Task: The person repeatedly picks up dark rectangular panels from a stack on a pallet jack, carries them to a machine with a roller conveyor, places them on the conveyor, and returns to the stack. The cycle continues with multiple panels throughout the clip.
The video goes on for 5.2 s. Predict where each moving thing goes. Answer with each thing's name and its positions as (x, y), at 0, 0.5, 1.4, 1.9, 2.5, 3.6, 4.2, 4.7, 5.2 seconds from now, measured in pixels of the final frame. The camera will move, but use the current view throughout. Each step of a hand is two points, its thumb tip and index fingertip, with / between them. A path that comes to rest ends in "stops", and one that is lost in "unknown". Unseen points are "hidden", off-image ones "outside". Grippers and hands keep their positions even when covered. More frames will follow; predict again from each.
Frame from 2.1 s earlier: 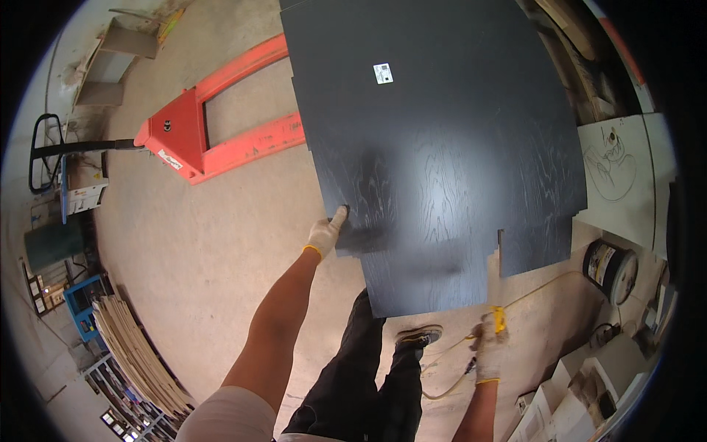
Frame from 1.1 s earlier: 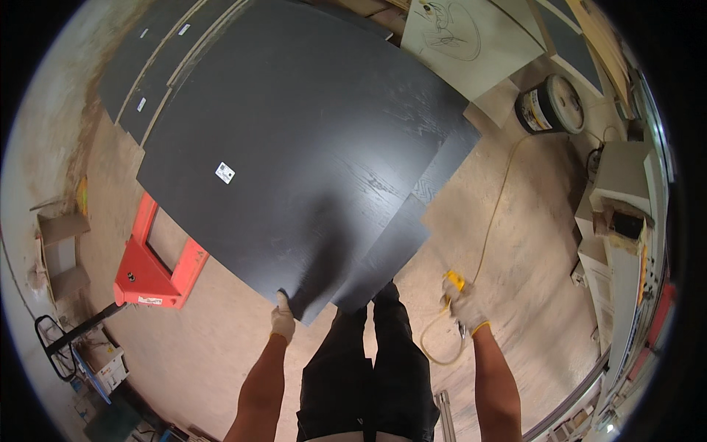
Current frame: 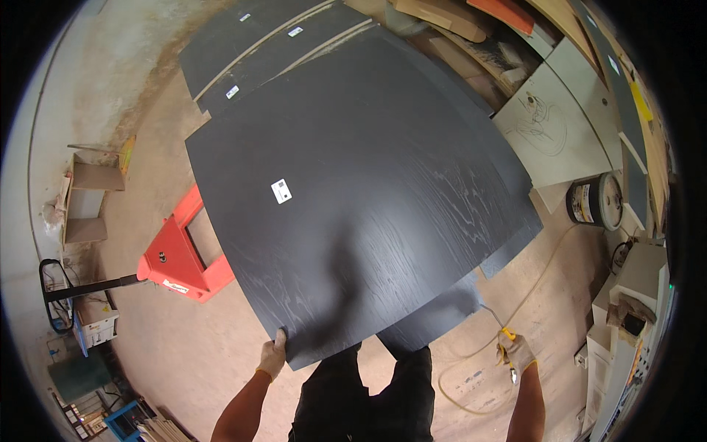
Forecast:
large dark wood-grain panel: (348, 188) (348, 184) (406, 308) hidden hidden hidden hidden hidden hidden
yellow air blow gun with hose: (508, 335) (538, 184) (547, 212) (617, 410) outside outside outside outside outside
left hand: (285, 330)/(283, 347) (264, 331)/(263, 351) (181, 367)/(182, 361) (159, 374)/(162, 349) (431, 329)/(368, 337) (554, 323)/(515, 338) (560, 379)/(526, 392) (569, 411)/(540, 417) (576, 434)/(550, 433)
right hand: (509, 327)/(508, 336) (532, 200)/(541, 181) (536, 224)/(545, 229) (606, 415)/(609, 404) outside outside outside outside outside

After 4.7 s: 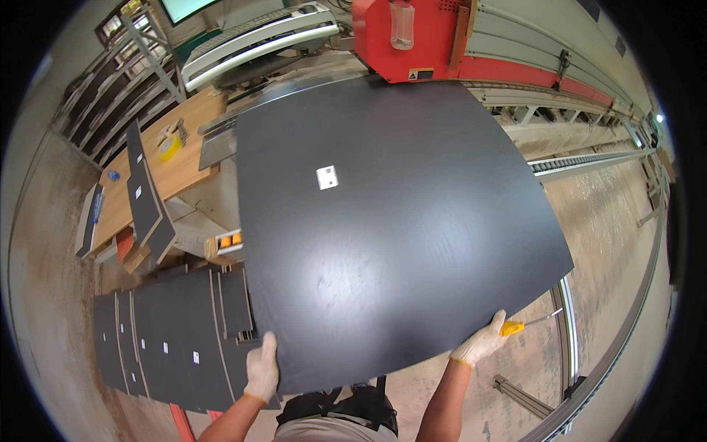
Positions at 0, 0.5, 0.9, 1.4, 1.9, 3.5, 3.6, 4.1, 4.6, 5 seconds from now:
large dark wood-grain panel: (392, 215) (448, 211) (464, 209) (612, 137) stops
narrow dark wood-grain panel: (204, 331) (204, 331) (204, 331) (204, 331) (211, 342) (220, 352) (217, 352) (171, 331) (327, 239) (369, 208)
yellow air blow gun with hose: (510, 328) (446, 361) (496, 330) (389, 340) (250, 408) (251, 370) (242, 368) (230, 377) (416, 306) (513, 328)
left hand: (268, 333)/(274, 359) (364, 301)/(363, 331) (373, 335)/(358, 347) (239, 437)/outside (219, 402)/(230, 414) (210, 400)/(221, 410) (206, 399)/(217, 406) (198, 422)/(202, 420) (284, 349)/(283, 356) (334, 294)/(332, 324)
right hand: (504, 311)/(505, 309) (435, 350)/(452, 343) (471, 322)/(479, 320) (368, 341)/(380, 337) (244, 412)/(255, 409) (243, 373)/(252, 376) (233, 372)/(245, 374) (216, 377)/(228, 369) (397, 309)/(406, 313) (501, 318)/(502, 313)

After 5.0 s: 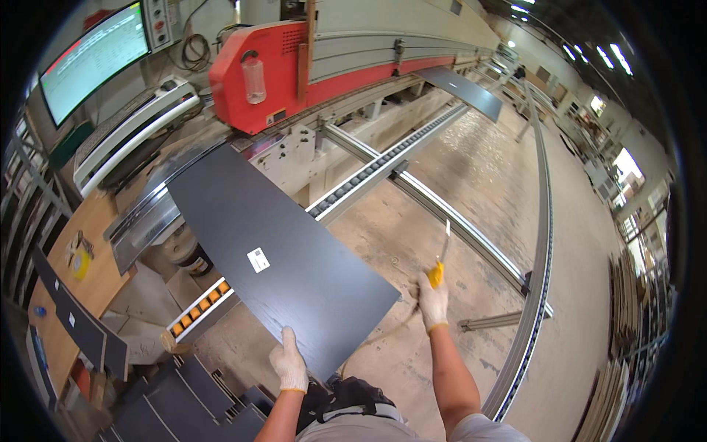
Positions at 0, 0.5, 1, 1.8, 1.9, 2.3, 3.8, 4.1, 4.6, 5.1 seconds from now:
narrow dark wood-grain panel: (274, 249) (273, 232) (298, 218) (367, 167) (372, 159) hidden hidden hidden hidden hidden
narrow dark wood-grain panel: (196, 433) (196, 433) (196, 433) (196, 433) (196, 433) (196, 433) outside outside (216, 441) (182, 431)
yellow air blow gun with hose: (436, 274) (370, 339) (398, 321) (451, 228) (457, 215) hidden (260, 387) (277, 404) (241, 402) (237, 387)
left hand: (285, 327)/(297, 352) (258, 279)/(247, 303) (227, 199)/(234, 224) (322, 155)/(316, 170) (347, 186)/(338, 192) (280, 417)/(290, 421) outside outside outside outside
right hand: (422, 273)/(421, 270) (348, 330)/(359, 323) (381, 308)/(392, 310) (437, 221)/(441, 222) (442, 211)/(443, 217) (419, 229)/(422, 226) (262, 396)/(274, 395) (278, 413)/(284, 409) (236, 411)/(245, 404) (230, 401)/(233, 387)

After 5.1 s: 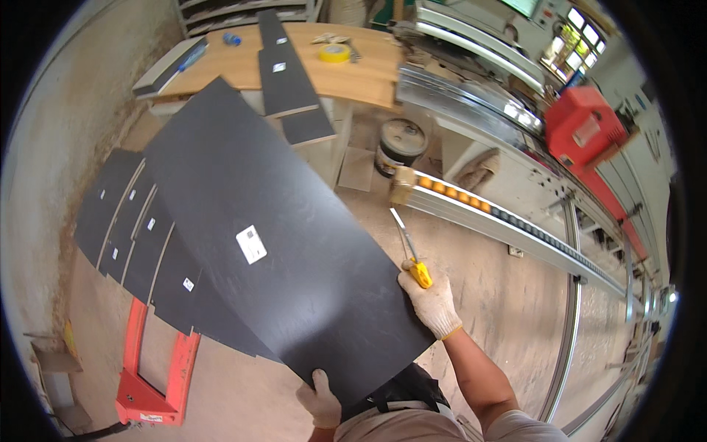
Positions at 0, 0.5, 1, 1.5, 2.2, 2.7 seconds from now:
narrow dark wood-grain panel: (276, 238) (474, 231) (505, 220) (493, 222) (539, 236) (554, 260)
yellow air blow gun with hose: (421, 274) (539, 316) (551, 370) (490, 359) (530, 368) (559, 356)
left hand: (316, 370)/(322, 374) (450, 334)/(428, 335) (490, 304)/(463, 322) (488, 156)/(462, 165) (531, 178)/(515, 192) (556, 190)/(542, 203)
right hand: (402, 275)/(408, 270) (529, 312)/(527, 310) (548, 359)/(552, 358) (486, 342)/(488, 346) (525, 354)/(528, 358) (556, 342)/(555, 346)

